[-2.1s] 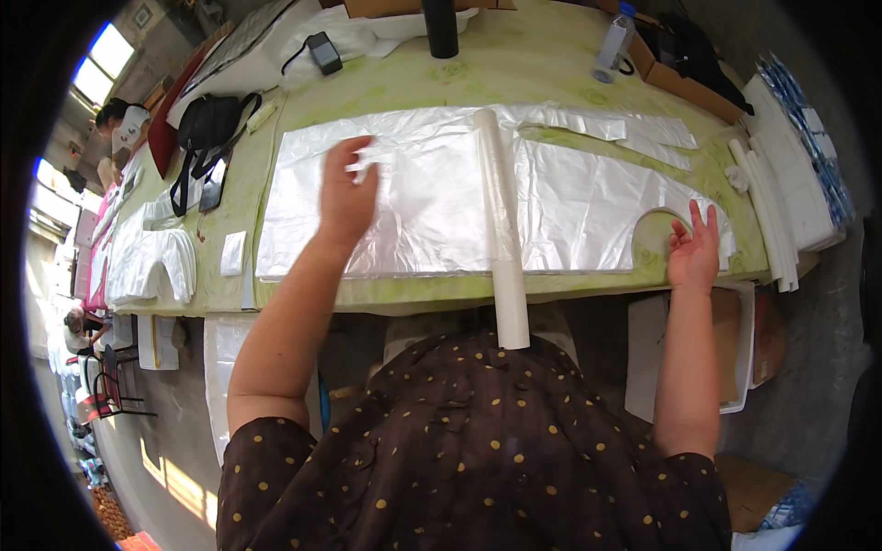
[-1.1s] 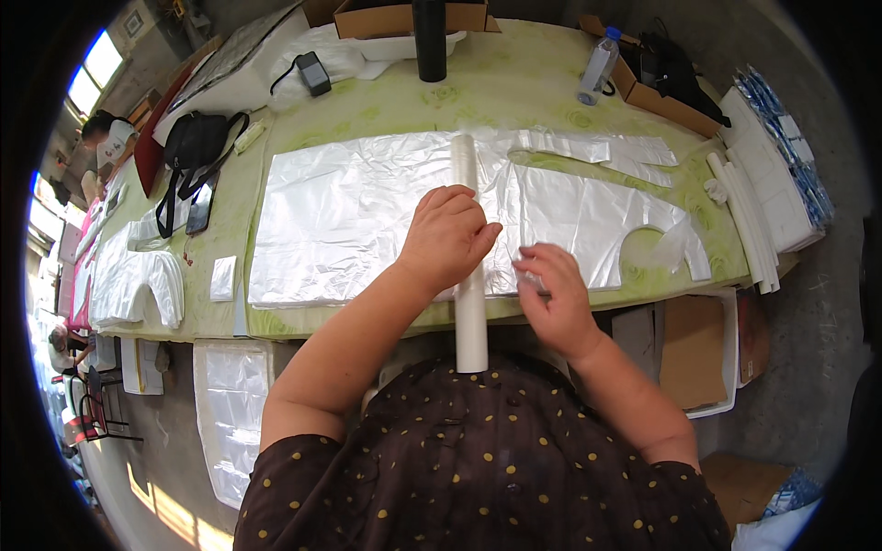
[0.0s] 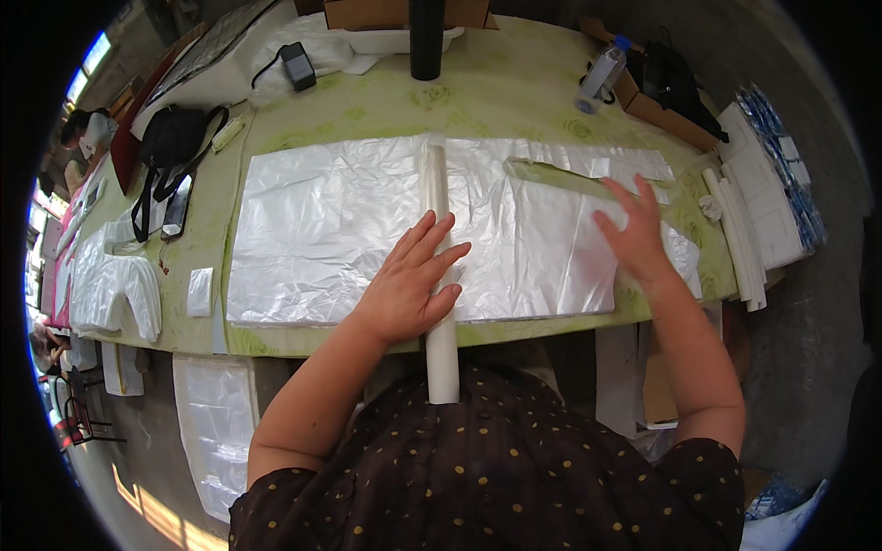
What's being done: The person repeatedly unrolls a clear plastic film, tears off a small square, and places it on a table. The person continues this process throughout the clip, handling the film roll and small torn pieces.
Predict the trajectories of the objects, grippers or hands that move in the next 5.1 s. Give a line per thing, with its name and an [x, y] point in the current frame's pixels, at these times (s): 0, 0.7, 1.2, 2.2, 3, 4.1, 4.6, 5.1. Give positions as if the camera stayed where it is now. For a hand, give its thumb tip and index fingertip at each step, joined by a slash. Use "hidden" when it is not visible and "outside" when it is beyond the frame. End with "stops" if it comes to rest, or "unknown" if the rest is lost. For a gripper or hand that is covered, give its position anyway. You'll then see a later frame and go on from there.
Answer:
white rolling tube: [440, 273] [433, 273] [426, 276] [373, 284] [373, 284] [373, 284] [373, 284] [363, 281]
thin translucent plastic sheet: [420, 231] [378, 230] [365, 231] [339, 234] [327, 232] [321, 235] stops
left hand: [450, 289]/[465, 247] [440, 295]/[462, 267] [425, 296]/[410, 267] [376, 263]/[386, 244] [352, 255]/[355, 240] [332, 212]/[330, 192] [251, 167]/[250, 172] [320, 254]/[321, 239]
right hand: [604, 214]/[615, 180] [472, 237]/[475, 198] [434, 265]/[425, 216] [357, 361]/[350, 360] [340, 364]/[333, 363] [324, 366]/[318, 364] [316, 367]/[312, 366] [335, 354]/[323, 351]

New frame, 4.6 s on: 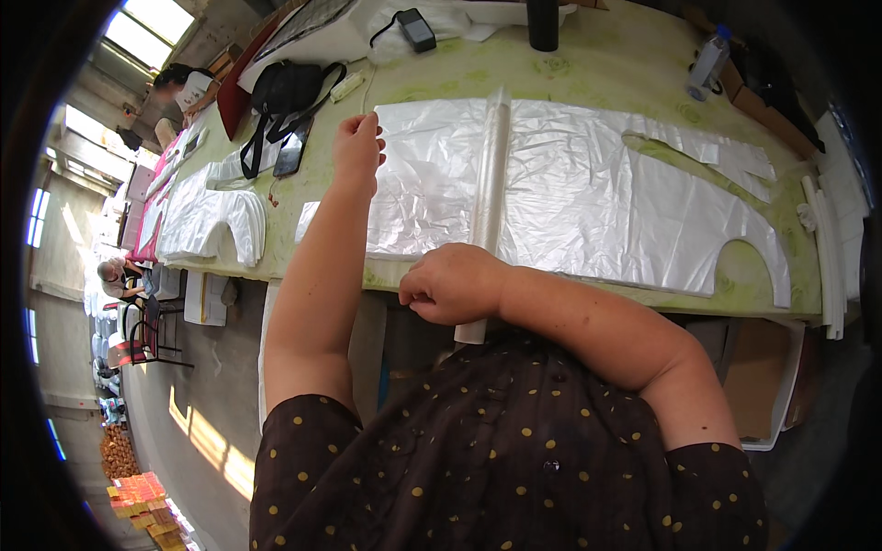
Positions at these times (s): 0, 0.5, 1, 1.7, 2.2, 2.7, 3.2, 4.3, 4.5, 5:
white rolling tube: [487, 218] [486, 219] [463, 216] [431, 212] [366, 200] [407, 197] [505, 226] [520, 206] [557, 228] [600, 254]
thin translucent plastic sheet: [438, 182] [435, 184] [424, 180] [415, 180] [369, 174] [401, 161] [495, 188] [504, 176] [537, 196] [571, 211]
left hand: [374, 114]/[371, 120] [437, 201]/[439, 187] [431, 189]/[434, 181] [446, 217]/[443, 187] [404, 214]/[377, 173] [412, 193]/[385, 150] [503, 225]/[472, 180] [524, 202]/[486, 163] [511, 153]/[466, 126] [519, 134]/[519, 141]
right hand: [420, 304]/[415, 303] [444, 290]/[434, 285] [435, 292]/[425, 283] [511, 330]/[504, 325] [526, 331]/[519, 325] [523, 320]/[515, 291] [511, 330]/[529, 256] [549, 337]/[553, 256] [591, 353]/[592, 270] [633, 376]/[633, 300]

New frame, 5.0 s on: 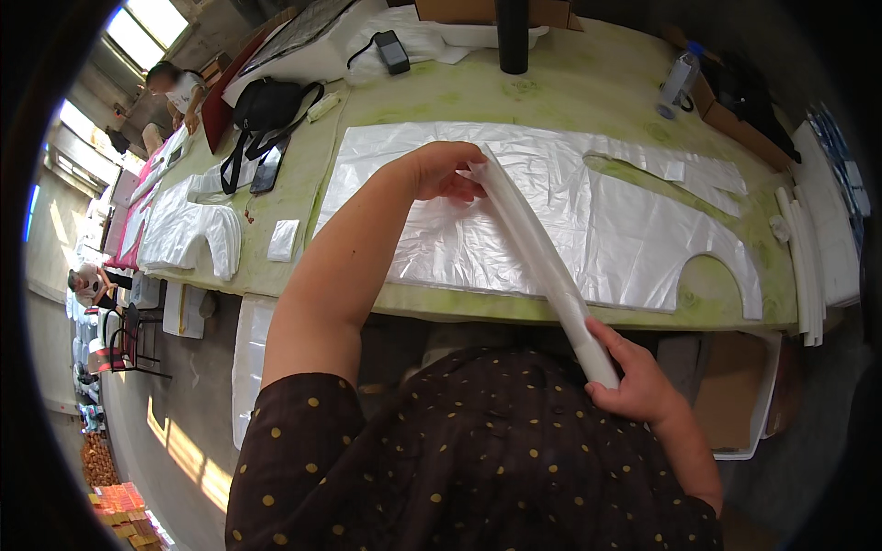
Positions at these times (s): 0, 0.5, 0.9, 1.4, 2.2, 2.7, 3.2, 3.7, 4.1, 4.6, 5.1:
white rolling tube: [554, 273] [595, 325] [626, 403] [642, 272] [632, 188] stops
thin translucent plastic sheet: [529, 231] [545, 230] [544, 230] [543, 242] [548, 255] [552, 269] [558, 232] [569, 229] [560, 241] [558, 245] [564, 272]
left hand: [483, 157]/[484, 163] [501, 159]/[501, 162] [516, 153]/[511, 138] [524, 335]/[564, 281] [523, 323]/[564, 287] [530, 311]/[552, 252] [530, 271]/[521, 211] [542, 272]/[539, 206] [530, 285]/[536, 230] [558, 293]/[560, 232] [532, 329]/[566, 275]
right hand: [592, 392]/[591, 317] [624, 439]/[635, 370] [650, 479]/[653, 452] [680, 366]/[691, 339] [582, 313]/[576, 274] [568, 304]/[552, 286] [560, 250]/[562, 249] [568, 252]/[567, 242] [565, 262]/[565, 257] [560, 252]/[569, 238] [589, 307]/[586, 281]

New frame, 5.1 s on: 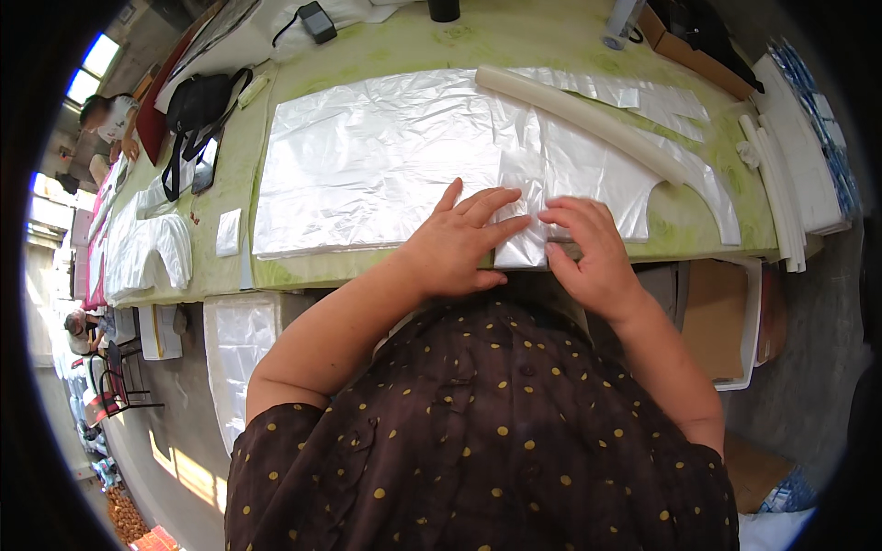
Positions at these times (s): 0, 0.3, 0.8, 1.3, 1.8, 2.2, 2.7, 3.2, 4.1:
thin translucent plastic sheet: [522, 211] [525, 211] [526, 179] [529, 177] [523, 180] [535, 187] [532, 195] [524, 214] [425, 259]
left hand: [497, 276]/[525, 214] [501, 255]/[517, 205] [500, 196]/[486, 154] [512, 200]/[513, 139] [499, 206]/[505, 161] [528, 216]/[537, 171] [538, 240]/[537, 177] [488, 300]/[491, 276] [421, 264]/[413, 242]
right hand: [554, 245]/[547, 218] [560, 240]/[543, 213] [538, 199]/[552, 169] [540, 202]/[549, 159] [544, 213]/[541, 176] [550, 201]/[549, 176] [536, 194]/[541, 164] [534, 225]/[529, 190] [490, 267]/[491, 225]

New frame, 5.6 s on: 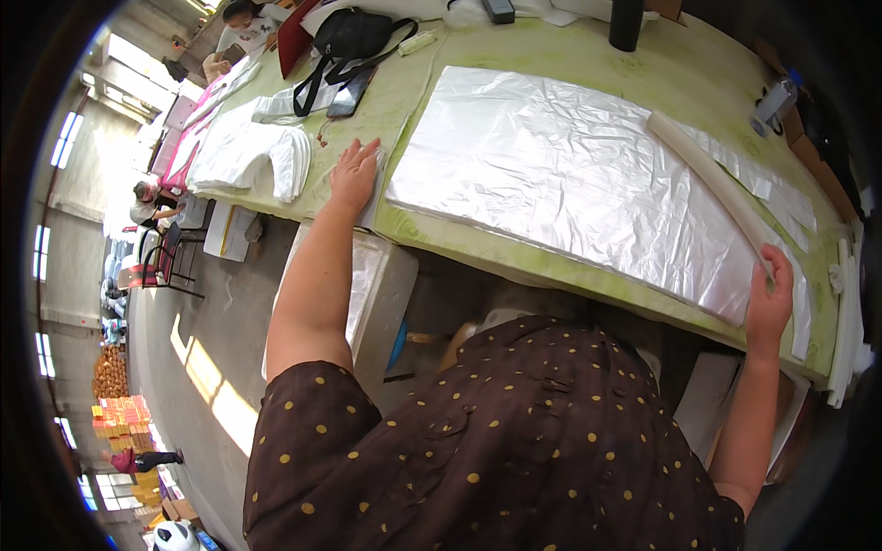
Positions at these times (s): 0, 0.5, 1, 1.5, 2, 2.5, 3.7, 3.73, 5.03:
white rolling tube: [719, 183] [724, 188] [708, 216] [675, 243] [674, 245] [674, 245] [674, 245] [674, 245] [629, 225]
thin translucent plastic sheet: [579, 171] [579, 171] [579, 171] [579, 171] [591, 196] [593, 194] [590, 187] [586, 188] [568, 176]
left hand: [371, 158]/[373, 138] [374, 154]/[373, 142] [482, 181]/[479, 135] [671, 289]/[691, 249] [714, 292]/[709, 278] [720, 274]/[715, 266] [617, 121]/[603, 103] [591, 123]/[576, 105] [653, 220]/[657, 194]
right hand: [760, 268]/[765, 250] [760, 286]/[766, 267] [715, 308]/[731, 260] [694, 320]/[716, 295] [700, 342]/[699, 319] [713, 316]/[726, 293] [800, 297]/[804, 288] [800, 299]/[803, 289] [666, 256]/[677, 230]

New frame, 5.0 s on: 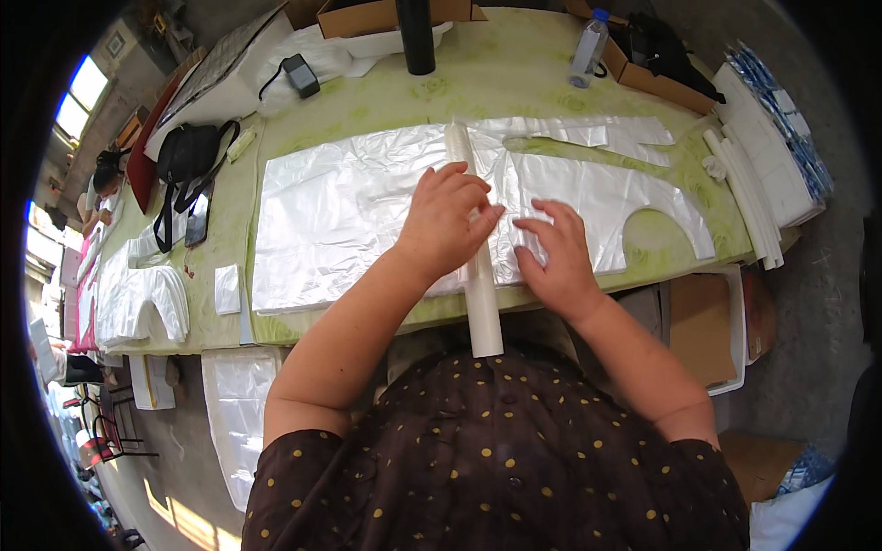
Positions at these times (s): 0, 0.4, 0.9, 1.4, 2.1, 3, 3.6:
white rolling tube: [474, 238] [450, 241] [456, 243] [448, 241] [447, 243] [424, 242] [342, 249]
thin translucent plastic sheet: [413, 214] [402, 212] [413, 209] [385, 215] [381, 214] [351, 221] [325, 219]
left hand: [494, 223]/[490, 198] [456, 256]/[449, 203] [456, 260]/[450, 204] [456, 261]/[449, 207] [443, 262]/[439, 221] [458, 276]/[460, 246] [369, 276]/[357, 223]
right hand: [519, 249]/[519, 222] [481, 168]/[490, 139] [609, 168]/[620, 139] [419, 258]/[402, 215] [428, 261]/[412, 215] [462, 350]/[451, 343] [493, 342]/[488, 337]

